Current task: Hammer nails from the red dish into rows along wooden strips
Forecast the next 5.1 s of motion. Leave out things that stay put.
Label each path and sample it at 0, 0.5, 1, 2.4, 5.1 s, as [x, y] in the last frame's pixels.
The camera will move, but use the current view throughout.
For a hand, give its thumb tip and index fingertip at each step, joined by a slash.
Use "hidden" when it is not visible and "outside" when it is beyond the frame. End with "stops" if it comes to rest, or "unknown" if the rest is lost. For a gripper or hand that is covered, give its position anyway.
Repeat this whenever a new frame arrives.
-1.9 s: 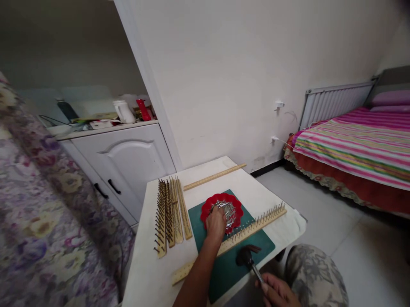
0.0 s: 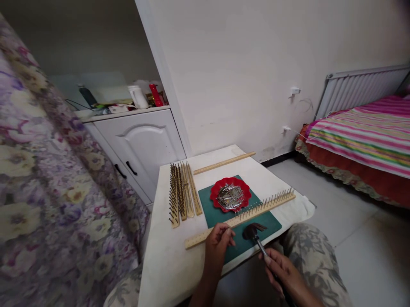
claw hammer: [259, 245] [259, 244] [260, 246] [246, 224] [273, 251]
steel nail: [227, 229] [233, 218] [235, 217] [235, 219] hidden
left hand: [231, 229]/[232, 232] [236, 219]/[237, 221] [235, 218]/[237, 220] [235, 221]/[238, 222] [226, 206]/[228, 207]
right hand: [265, 256]/[261, 260] [263, 256]/[261, 262] [264, 256]/[261, 264] [247, 230]/[253, 242] [279, 261]/[273, 267]

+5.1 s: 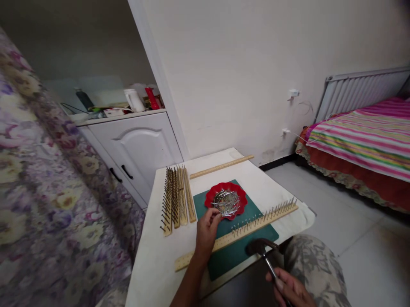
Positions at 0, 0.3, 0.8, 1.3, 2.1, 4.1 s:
claw hammer: [269, 266] [270, 266] [271, 267] [271, 267] [237, 243] hidden
steel nail: [218, 212] [223, 232] [227, 233] [227, 233] [227, 235] hidden
left hand: [219, 215]/[222, 216] [225, 233]/[225, 234] [228, 232]/[229, 234] [227, 233]/[230, 235] [227, 235]/[230, 238] [221, 211]/[222, 212]
right hand: [275, 278]/[269, 284] [276, 279]/[268, 283] [276, 280]/[269, 283] [276, 280]/[269, 281] [238, 252]/[238, 257] unknown

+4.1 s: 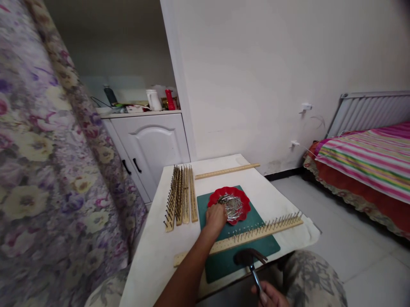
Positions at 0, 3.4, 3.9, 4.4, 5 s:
left hand: [224, 213]/[225, 215] [220, 231]/[223, 231] [228, 222]/[228, 225] [227, 217]/[229, 217] [229, 227]/[229, 221]

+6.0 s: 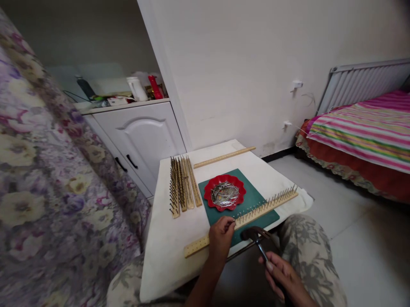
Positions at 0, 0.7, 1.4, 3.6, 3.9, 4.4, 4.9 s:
claw hammer: [262, 251] [261, 250] [249, 232] [256, 244] stops
steel nail: hidden hidden hidden hidden [217, 210] [226, 221] [228, 217]
left hand: [234, 223]/[236, 225] [235, 223]/[238, 224] [235, 224]/[238, 227] [224, 197]/[226, 198] [215, 213]/[217, 216] [224, 226]/[227, 228] [226, 225]/[230, 227]
right hand: [266, 261]/[261, 264] [266, 261]/[261, 265] [251, 240]/[251, 249] [260, 253]/[257, 262] [259, 254]/[259, 263] [259, 254]/[255, 261] [259, 255]/[257, 264]

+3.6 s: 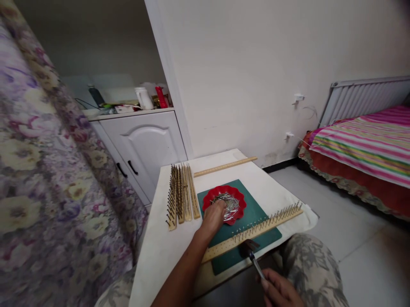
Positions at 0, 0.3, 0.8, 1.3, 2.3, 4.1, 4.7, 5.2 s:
steel nail: hidden [216, 224] [225, 237] [228, 233] [232, 237] hidden hidden hidden
left hand: [224, 210]/[226, 211] [214, 228]/[216, 231] [223, 242]/[227, 245] [225, 242]/[229, 245] [232, 239]/[232, 244] [221, 219]/[224, 220] [222, 216]/[224, 218] [219, 230]/[223, 232]

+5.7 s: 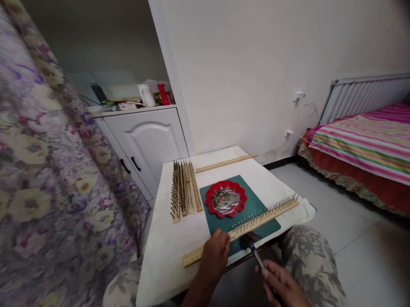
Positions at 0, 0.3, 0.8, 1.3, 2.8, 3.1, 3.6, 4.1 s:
left hand: [227, 240]/[230, 246] [227, 239]/[231, 245] [231, 235]/[233, 240] [233, 235]/[235, 240] [219, 217]/[222, 218] [221, 208]/[222, 209] [223, 205]/[225, 207] [218, 223]/[220, 222]

